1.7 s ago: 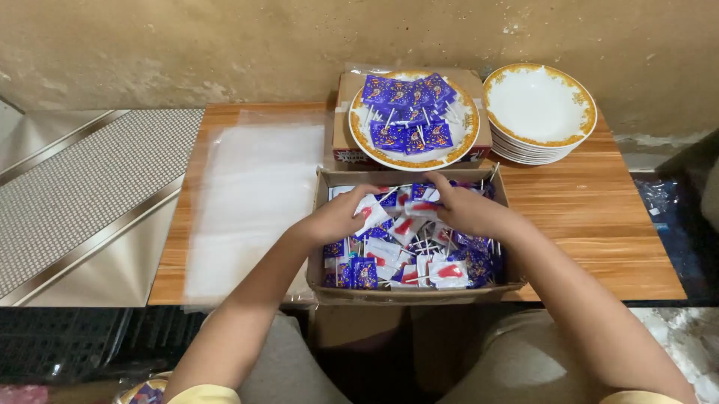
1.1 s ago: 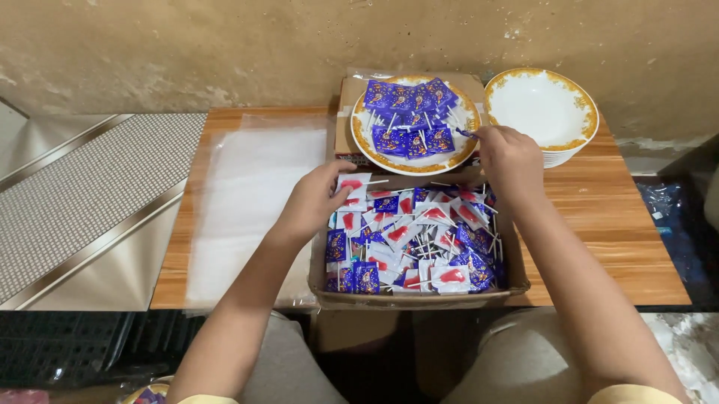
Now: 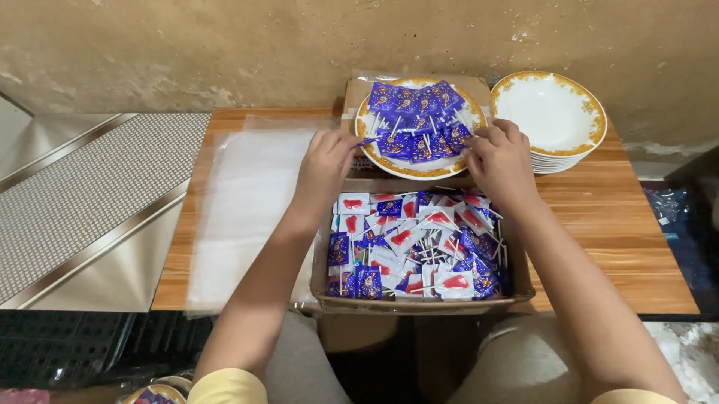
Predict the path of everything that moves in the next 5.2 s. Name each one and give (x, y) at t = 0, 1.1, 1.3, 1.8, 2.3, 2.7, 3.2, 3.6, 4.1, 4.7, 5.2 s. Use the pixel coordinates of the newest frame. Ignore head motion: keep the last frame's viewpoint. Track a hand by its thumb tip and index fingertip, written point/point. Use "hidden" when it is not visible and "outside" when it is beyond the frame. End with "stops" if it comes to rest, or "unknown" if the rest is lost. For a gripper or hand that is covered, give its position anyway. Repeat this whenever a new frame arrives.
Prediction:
purple-wrapped lollipop: (362, 143) (384, 137) stops
purple-wrapped lollipop: hidden hidden hidden hidden hidden hidden hidden (385, 218) (359, 200) (357, 186) (351, 180)
purple-wrapped lollipop: hidden hidden hidden hidden hidden hidden (429, 217) (412, 207) (438, 174) (422, 149) (409, 147)
left hand: (352, 148)/(361, 140) (395, 165)/(396, 154) (396, 166)/(394, 152) (408, 176)/(404, 153) (400, 166)/(388, 145) (392, 172)/(387, 153) (403, 261)/(405, 228) (379, 227)/(385, 212) (357, 231)/(365, 203) (359, 192)/(362, 183) (350, 184)/(350, 173)
right hand: (469, 151)/(469, 146) (475, 154)/(477, 150) (474, 155)/(476, 151) (472, 155)/(475, 152) (469, 157)/(472, 154) (463, 163)/(468, 151) (434, 226)/(428, 213) (437, 224)/(421, 203) (438, 210)/(426, 170) (427, 153)/(427, 147) (416, 152)/(415, 149)

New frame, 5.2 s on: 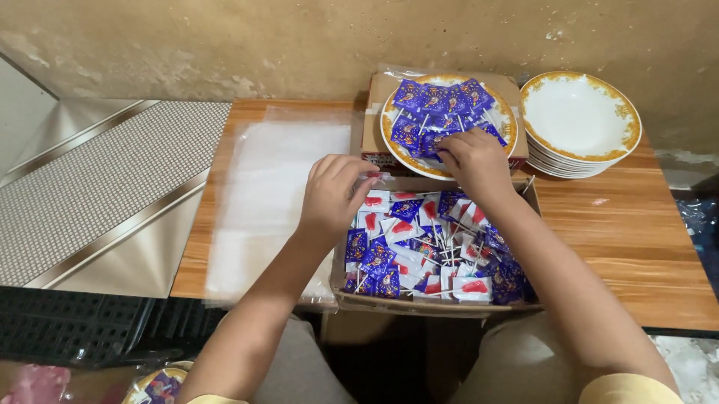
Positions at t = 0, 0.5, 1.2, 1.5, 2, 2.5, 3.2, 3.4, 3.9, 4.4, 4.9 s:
purple-wrapped lollipop: (374, 176) (377, 173) (415, 150) (426, 146) stops
purple-wrapped lollipop: hidden hidden hidden hidden hidden (478, 214) (468, 215) (467, 218) (504, 149) (484, 148) (470, 147)
left hand: (376, 180)/(376, 170) (381, 179)/(382, 169) (419, 161)/(421, 159) (428, 151)/(428, 152) (432, 150)/(434, 148) (427, 164)/(428, 147) (398, 233)/(398, 219) (396, 224)/(397, 222) (394, 213)/(406, 177) (397, 211)/(412, 207) (399, 200)/(400, 191)
right hand: (442, 151)/(442, 147) (436, 158)/(440, 155) (459, 155)/(465, 151) (472, 158)/(479, 155) (474, 161)/(480, 158) (469, 169)/(473, 162) (470, 233)/(465, 212) (472, 225)/(464, 215) (522, 177)/(512, 145) (490, 164)/(482, 149) (480, 156)/(476, 153)

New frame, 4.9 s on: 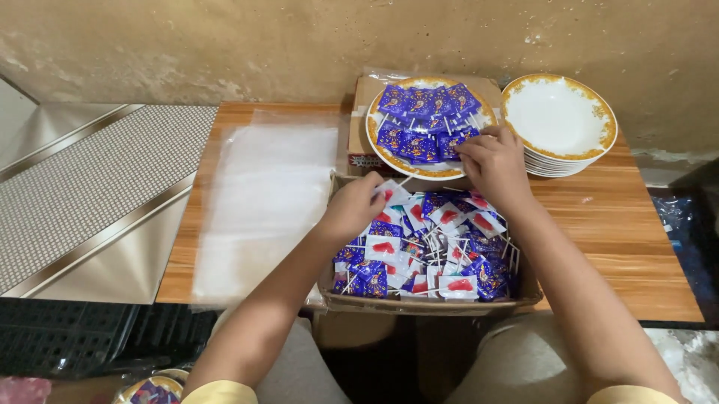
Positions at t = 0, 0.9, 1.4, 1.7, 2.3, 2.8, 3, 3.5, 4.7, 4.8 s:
purple-wrapped lollipop: (389, 194) (414, 178) (488, 140) (474, 139) (469, 141) (468, 138) (470, 139) (470, 139) hidden hidden
purple-wrapped lollipop: hidden hidden hidden hidden hidden (382, 247) (382, 247) (385, 250) (359, 159) (360, 160)
purple-wrapped lollipop: hidden hidden hidden hidden hidden (446, 216) (446, 216) (440, 216) (459, 145) (457, 146)
left hand: (384, 200)/(384, 192) (407, 184)/(407, 170) (392, 180)/(399, 164) (396, 183)/(404, 167) (389, 183)/(398, 169) (393, 203)/(401, 191) (386, 234)/(390, 227) (377, 262)/(385, 241) (357, 168)/(358, 147) (358, 168)/(358, 149)
right hand: (462, 156)/(458, 153) (416, 188)/(424, 177) (503, 145)/(500, 139) (486, 146)/(479, 141) (472, 150)/(472, 143) (461, 162)/(466, 143) (441, 192)/(439, 192) (446, 233)/(438, 215) (466, 151)/(462, 140) (465, 151)/(461, 139)

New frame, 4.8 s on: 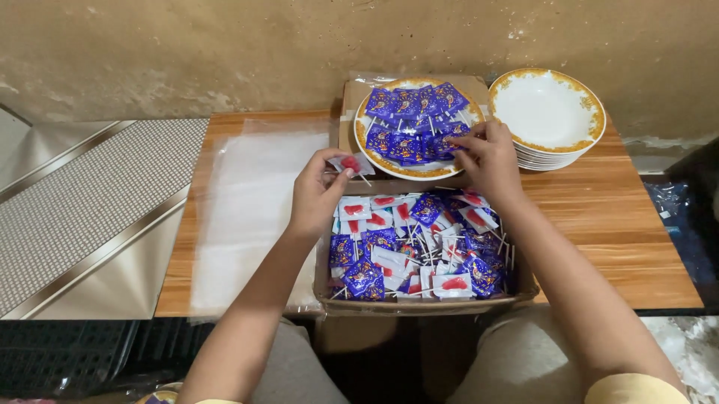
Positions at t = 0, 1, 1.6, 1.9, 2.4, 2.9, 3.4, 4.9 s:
purple-wrapped lollipop: (351, 165) (401, 148) (409, 145) (405, 142) (400, 147) (400, 147) (400, 147) hidden
purple-wrapped lollipop: hidden hidden hidden hidden hidden hidden (428, 211) (413, 148)
left hand: (349, 173)/(348, 154) (394, 156)/(400, 155) (421, 161)/(419, 152) (431, 173)/(429, 152) (378, 179)/(380, 164) (360, 241)/(365, 230) (380, 248)/(384, 235) (359, 158)/(362, 149)
right hand: (456, 150)/(452, 138) (449, 155)/(452, 150) (447, 156)/(450, 145) (438, 164)/(443, 146) (463, 160)/(473, 133) (437, 205)/(439, 202) (435, 224)/(428, 218) (426, 147)/(421, 144)

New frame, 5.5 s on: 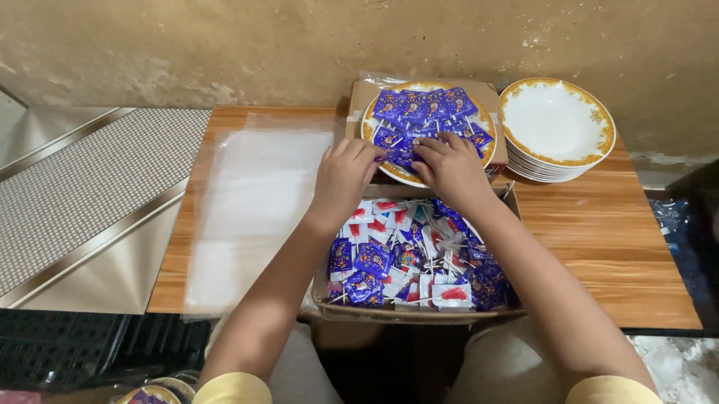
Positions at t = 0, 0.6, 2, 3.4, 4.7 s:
purple-wrapped lollipop: hidden hidden hidden (356, 167) (391, 152)
left hand: (376, 162)/(384, 154) (381, 154)/(389, 154) (384, 234)/(387, 227) (339, 170)/(350, 159) (386, 153)/(386, 145)
right hand: (415, 163)/(416, 150) (414, 167)/(418, 151) (423, 216)/(420, 211) (407, 271)/(402, 248) (413, 266)/(413, 258)

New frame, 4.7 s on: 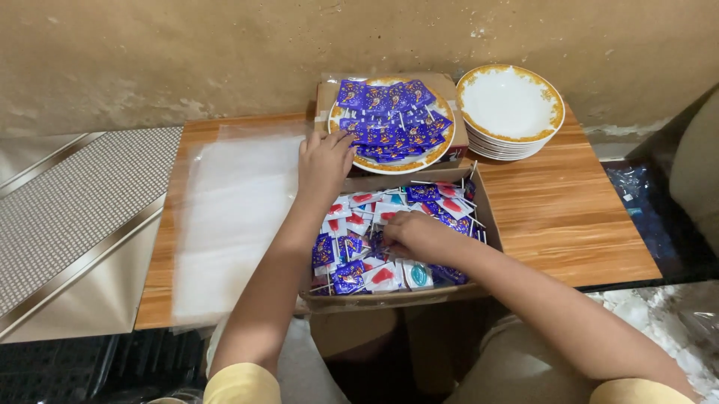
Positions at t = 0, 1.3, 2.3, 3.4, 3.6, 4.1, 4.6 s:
purple-wrapped lollipop: (389, 240) (432, 158) (419, 149) stops
purple-wrapped lollipop: hidden hidden hidden (347, 171) (321, 153) (342, 148) (365, 159)
left hand: (354, 147)/(353, 140) (357, 165)/(354, 157) (376, 200)/(377, 196) (343, 182)/(347, 162) (323, 160)/(309, 139) (346, 153)/(345, 143) (362, 168)/(368, 159)
right hand: (392, 252)/(392, 245) (445, 159)/(446, 162) (418, 189)/(429, 187) (424, 266)/(408, 251) (419, 261)/(408, 253) (402, 231)/(405, 227) (407, 224)/(405, 221)

